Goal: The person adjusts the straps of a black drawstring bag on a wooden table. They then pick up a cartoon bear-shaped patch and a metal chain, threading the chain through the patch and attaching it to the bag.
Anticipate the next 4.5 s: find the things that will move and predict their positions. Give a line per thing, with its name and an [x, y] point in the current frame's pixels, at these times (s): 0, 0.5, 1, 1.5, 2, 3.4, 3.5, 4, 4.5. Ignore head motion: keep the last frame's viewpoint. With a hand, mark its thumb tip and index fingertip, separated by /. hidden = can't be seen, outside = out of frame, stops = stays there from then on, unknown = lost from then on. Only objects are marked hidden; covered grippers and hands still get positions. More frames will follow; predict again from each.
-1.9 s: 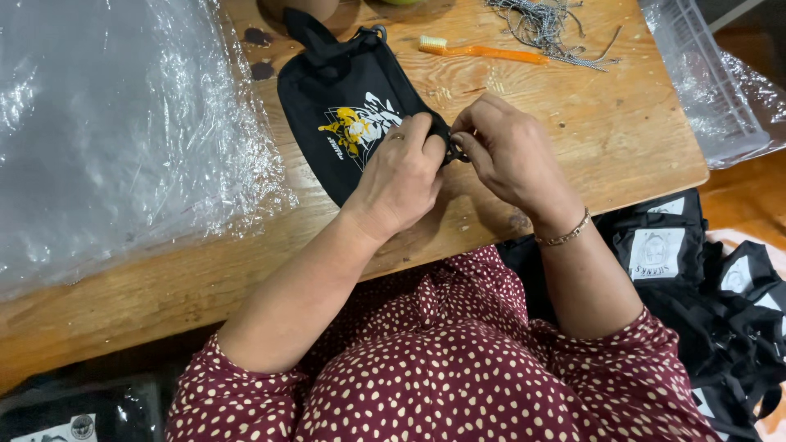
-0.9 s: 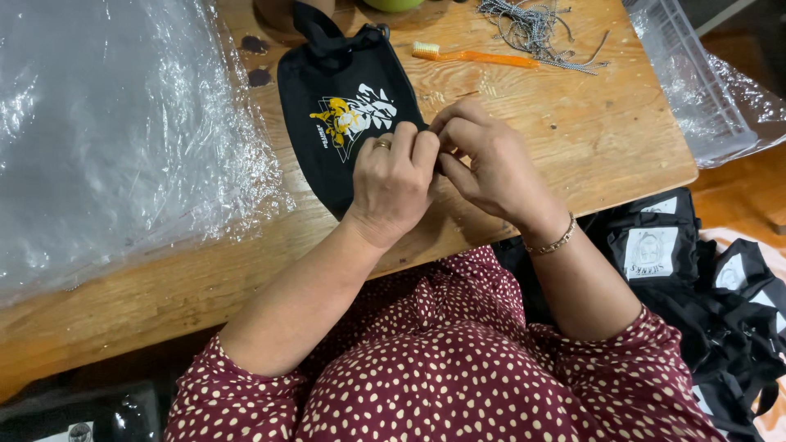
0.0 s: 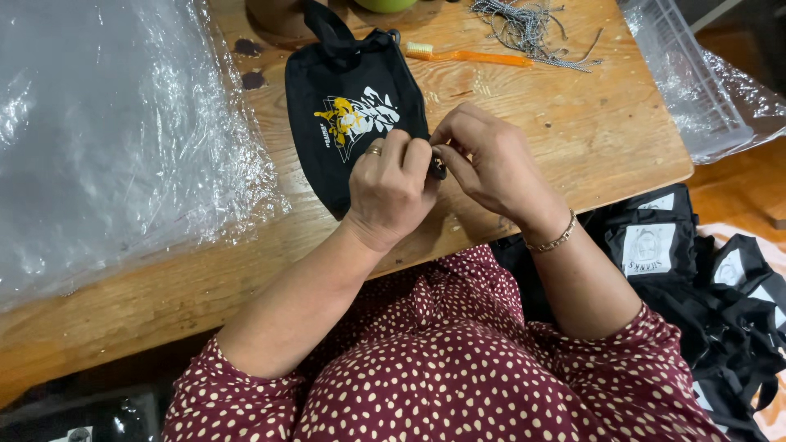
black printed zip pouch: [355, 118] [352, 121] [351, 126] [349, 112] [353, 113] [384, 169] stops
left hand: [424, 155]/[418, 164] [423, 153]/[419, 167] [432, 159]/[430, 169] [394, 139]/[396, 127] [399, 143]/[384, 138] [357, 130]/[347, 117] [361, 120]/[346, 120] [356, 117]/[342, 123] [344, 128]/[343, 126]
right hand: [437, 147]/[434, 144] [427, 138]/[431, 133] [432, 141]/[430, 136] [447, 130]/[438, 124] [431, 154]/[442, 121] [387, 161]/[395, 114] [386, 162]/[394, 115] [383, 165]/[390, 120] [380, 166]/[389, 117]

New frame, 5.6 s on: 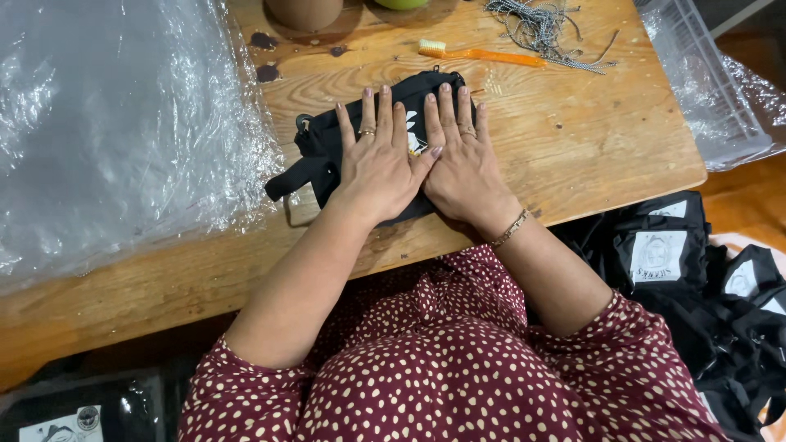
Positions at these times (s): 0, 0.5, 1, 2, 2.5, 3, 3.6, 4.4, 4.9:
black printed zip pouch: [408, 144] [392, 136] stops
orange toothbrush: [483, 54] [483, 54] [483, 54] [483, 54] [483, 54] [483, 54] [483, 54] [476, 47] [496, 73]
left hand: [437, 145]/[400, 102] [428, 134]/[398, 95] [410, 121]/[386, 85] [397, 128]/[383, 90] [397, 128]/[381, 89] [398, 128]/[382, 89] [393, 134]/[379, 91] [402, 135]/[382, 94] [397, 130]/[369, 86]
right hand: [425, 157]/[430, 101] [409, 150]/[400, 97] [402, 150]/[406, 97] [406, 135]/[401, 83] [404, 134]/[402, 85] [403, 134]/[402, 87] [419, 109]/[411, 86] [472, 63]/[477, 49] [394, 113]/[395, 74]

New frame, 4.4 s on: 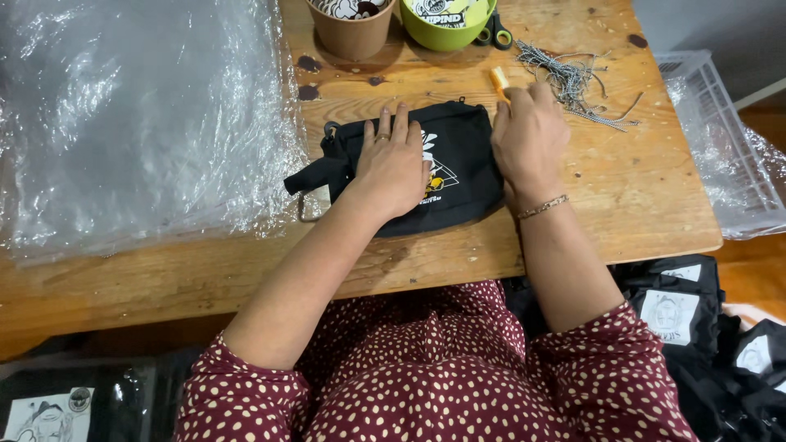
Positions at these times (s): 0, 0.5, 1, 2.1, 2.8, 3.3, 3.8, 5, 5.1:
orange toothbrush: [506, 93] [523, 122] stops
cartoon skull-and-bones patch: hidden hidden hidden hidden hidden outside [398, 20] [414, 143] [415, 143]
left hand: [426, 165]/[413, 125] [422, 161]/[401, 117] [453, 169]/[430, 118] [351, 28]/[353, 5] [349, 31]/[351, 9] [358, 18]/outside [393, 8]/outside [419, 113]/[413, 122] [419, 114]/[414, 123]
right hand: [501, 108]/[507, 96] [422, 144]/[428, 109] [399, 34]/[397, 20] [361, 3]/[366, 1] outside unknown

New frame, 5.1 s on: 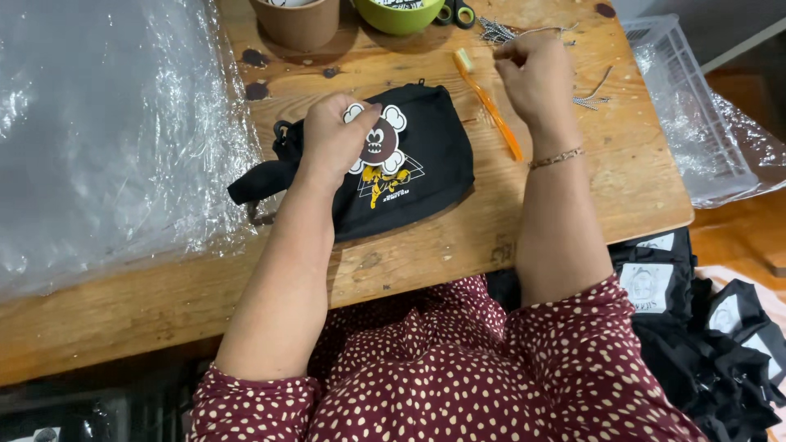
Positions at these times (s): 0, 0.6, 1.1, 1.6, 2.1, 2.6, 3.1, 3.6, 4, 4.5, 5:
cartoon skull-and-bones patch: [377, 140] [379, 142] [383, 141] [380, 139] [395, 147] [395, 149] [397, 141] [384, 146] [369, 135] [380, 138] [383, 120]
bunch of metal ball chains: [506, 37] [519, 51] [517, 99] [500, 101] [537, 48] [495, 71] stops
single metal ball chain: hidden hidden hidden hidden hidden [553, 85] [532, 74] [447, 131] [505, 129] [453, 84] [389, 86]
left hand: [378, 108]/[374, 118] [381, 109]/[378, 116] [381, 108]/[379, 112] [370, 111]/[380, 102] [395, 103]/[397, 118] [394, 106]/[393, 122] [386, 108]/[393, 110] [382, 110]/[394, 106] [371, 93]/[380, 92] [371, 94]/[375, 103] [374, 100]/[375, 96]
right hand: [500, 63]/[492, 59] [519, 63]/[522, 62] [562, 11]/[564, 22] [521, 91]/[517, 76] [558, 42]/[559, 52] [552, 96]/[557, 81] [542, 50]/[554, 56] [475, 61]/[473, 65] [523, 85]/[535, 86] [457, 80]/[458, 85] [390, 88]/[398, 93]

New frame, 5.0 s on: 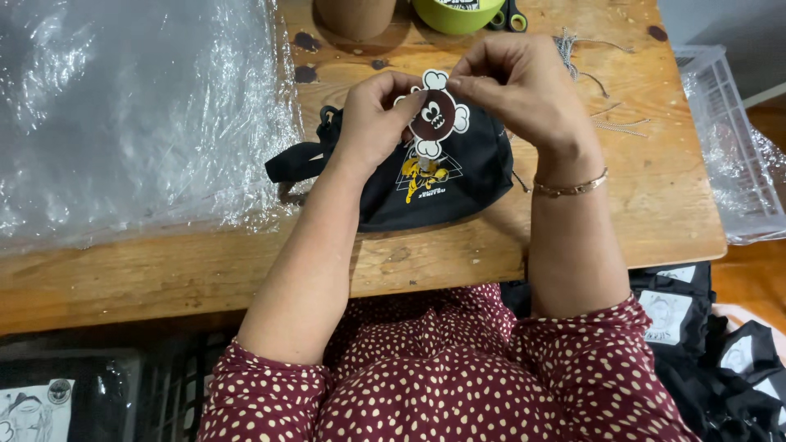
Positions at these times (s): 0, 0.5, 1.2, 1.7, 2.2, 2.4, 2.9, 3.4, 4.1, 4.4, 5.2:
cartoon skull-and-bones patch: [432, 115] [435, 125] [435, 125] [439, 124] [444, 124] [443, 123] [447, 123] [454, 123] [446, 128] stops
single metal ball chain: [451, 82] [456, 83] [431, 99] [437, 98] [442, 93] [442, 92] [461, 95] [450, 91] [441, 98] [443, 97] [451, 94]
left hand: [427, 95]/[428, 91] [431, 98]/[433, 90] [431, 95]/[435, 83] [430, 96]/[431, 74] [433, 101]/[431, 75] [431, 100]/[430, 74] [442, 99]/[444, 76] [446, 102]/[446, 88] [438, 93]/[439, 107] [437, 97]/[443, 97] [448, 100]/[451, 102]
right hand: [451, 84]/[459, 90] [455, 83]/[460, 94] [436, 96]/[432, 93] [445, 96]/[440, 93] [449, 88]/[451, 89] [450, 90]/[451, 92] [453, 94]/[458, 96] [448, 92]/[450, 89] [440, 98]/[440, 94] [444, 97]/[445, 92] [451, 99]/[454, 91]

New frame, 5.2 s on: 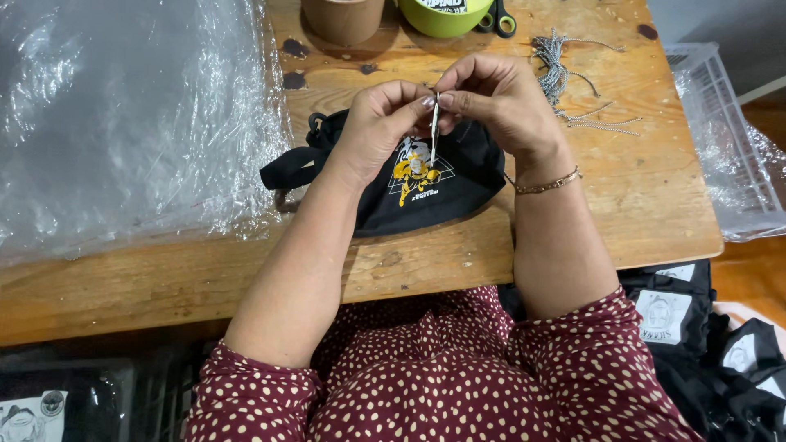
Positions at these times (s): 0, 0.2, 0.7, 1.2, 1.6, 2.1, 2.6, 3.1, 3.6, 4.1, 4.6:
cartoon skull-and-bones patch: [435, 126] [432, 128] [431, 133] [439, 130] [432, 131] [434, 133] [433, 134] [433, 144] [420, 136] [420, 107] [419, 140]
single metal ball chain: [437, 96] [436, 96] [433, 100] [441, 98] [437, 97] [436, 100] [435, 100] [423, 106] [410, 95] [409, 110] [416, 106]
left hand: [435, 102]/[438, 105] [433, 100]/[434, 109] [431, 99]/[429, 105] [434, 104]/[435, 104] [432, 99]/[433, 109] [431, 105]/[431, 107] [433, 102]/[434, 105] [413, 89]/[419, 99] [394, 82]/[393, 89] stops
right hand: [438, 101]/[441, 93] [436, 102]/[437, 92] [434, 101]/[436, 94] [439, 103]/[441, 94] [437, 104]/[436, 93] [435, 105]/[438, 97] [436, 102]/[439, 94] [433, 117]/[435, 110] [427, 118]/[433, 111] [424, 140]/[418, 126] [424, 111]/[433, 104]

